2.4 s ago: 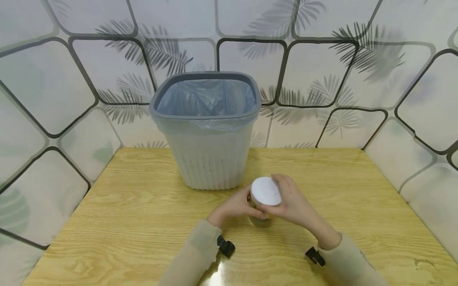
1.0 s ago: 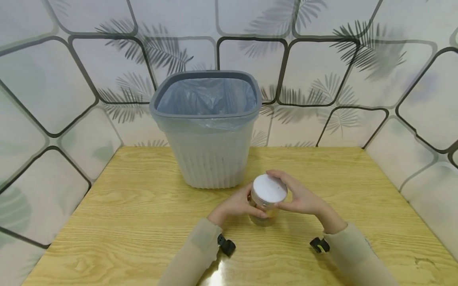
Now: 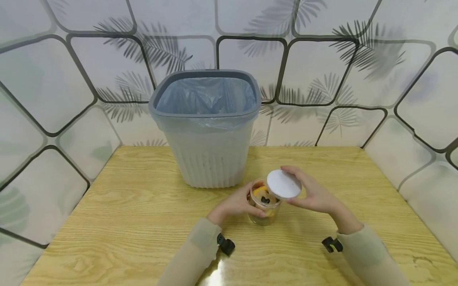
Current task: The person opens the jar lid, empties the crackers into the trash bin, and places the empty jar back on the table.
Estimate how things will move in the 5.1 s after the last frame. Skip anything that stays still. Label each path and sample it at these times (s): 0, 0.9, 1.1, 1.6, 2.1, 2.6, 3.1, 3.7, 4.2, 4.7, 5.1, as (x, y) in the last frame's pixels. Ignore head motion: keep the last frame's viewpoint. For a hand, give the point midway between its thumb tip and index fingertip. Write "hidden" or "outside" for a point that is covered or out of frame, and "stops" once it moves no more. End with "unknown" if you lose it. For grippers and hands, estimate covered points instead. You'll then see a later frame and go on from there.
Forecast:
white round jar lid: (283, 184) (299, 185) (301, 184) (306, 185) (307, 184) (307, 185) (308, 187) (307, 190) (307, 193) stops
right hand: (283, 184) (299, 185) (301, 185) (306, 185) (306, 184) (308, 184) (309, 185) (308, 188) (308, 191) stops

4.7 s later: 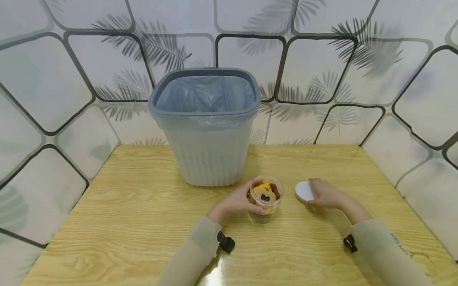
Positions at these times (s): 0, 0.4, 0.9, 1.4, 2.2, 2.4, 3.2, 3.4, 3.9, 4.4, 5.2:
right hand: (308, 190) (308, 190) (308, 191) (307, 191) (307, 193) (307, 190) (294, 151) (289, 137) (278, 109) (260, 93) (255, 92)

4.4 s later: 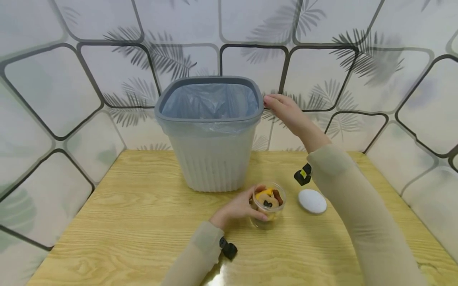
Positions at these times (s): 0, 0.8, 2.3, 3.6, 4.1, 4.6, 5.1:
clear plastic jar: (267, 206) (268, 205) (266, 202) (236, 197) (214, 190) (184, 181) (159, 169)
bunch of assorted crackers: (268, 203) (268, 203) (266, 200) (236, 195) (214, 190) (185, 182) (160, 171)
left hand: (266, 200) (267, 200) (267, 198) (237, 194) (215, 187) (185, 177) (160, 165)

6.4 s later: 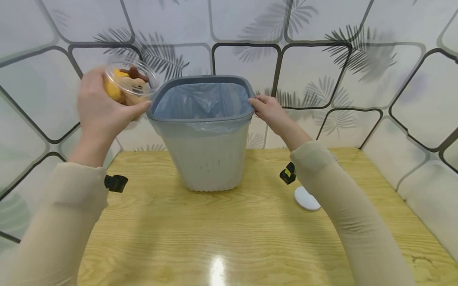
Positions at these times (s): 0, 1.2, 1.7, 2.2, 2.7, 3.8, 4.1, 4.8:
clear plastic jar: (129, 87) (160, 88) (160, 88) (162, 88) (163, 89) (168, 90) (172, 90) (167, 89)
bunch of assorted crackers: (127, 88) (175, 87) (176, 89) (178, 90) (180, 93) (185, 103) stops
left hand: (131, 88) (171, 85) (174, 88) (176, 91) (177, 95) (182, 91) (183, 93) (181, 86)

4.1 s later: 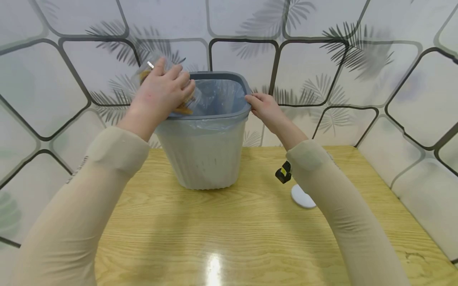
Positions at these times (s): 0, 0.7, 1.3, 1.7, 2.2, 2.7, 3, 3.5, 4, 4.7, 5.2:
clear plastic jar: (168, 86) (164, 85) (157, 83) (168, 74) (178, 73) (184, 76) (174, 78) (178, 76) (176, 75) (168, 72) (167, 69)
bunch of assorted crackers: (182, 103) (184, 100) (181, 86) (179, 76) (183, 77) (189, 82) (191, 87) (206, 104) hidden hidden hidden
left hand: (180, 89) (177, 82) (170, 84) (171, 73) (179, 76) (186, 78) (187, 81) (191, 80) (191, 78) (182, 75) (171, 69)

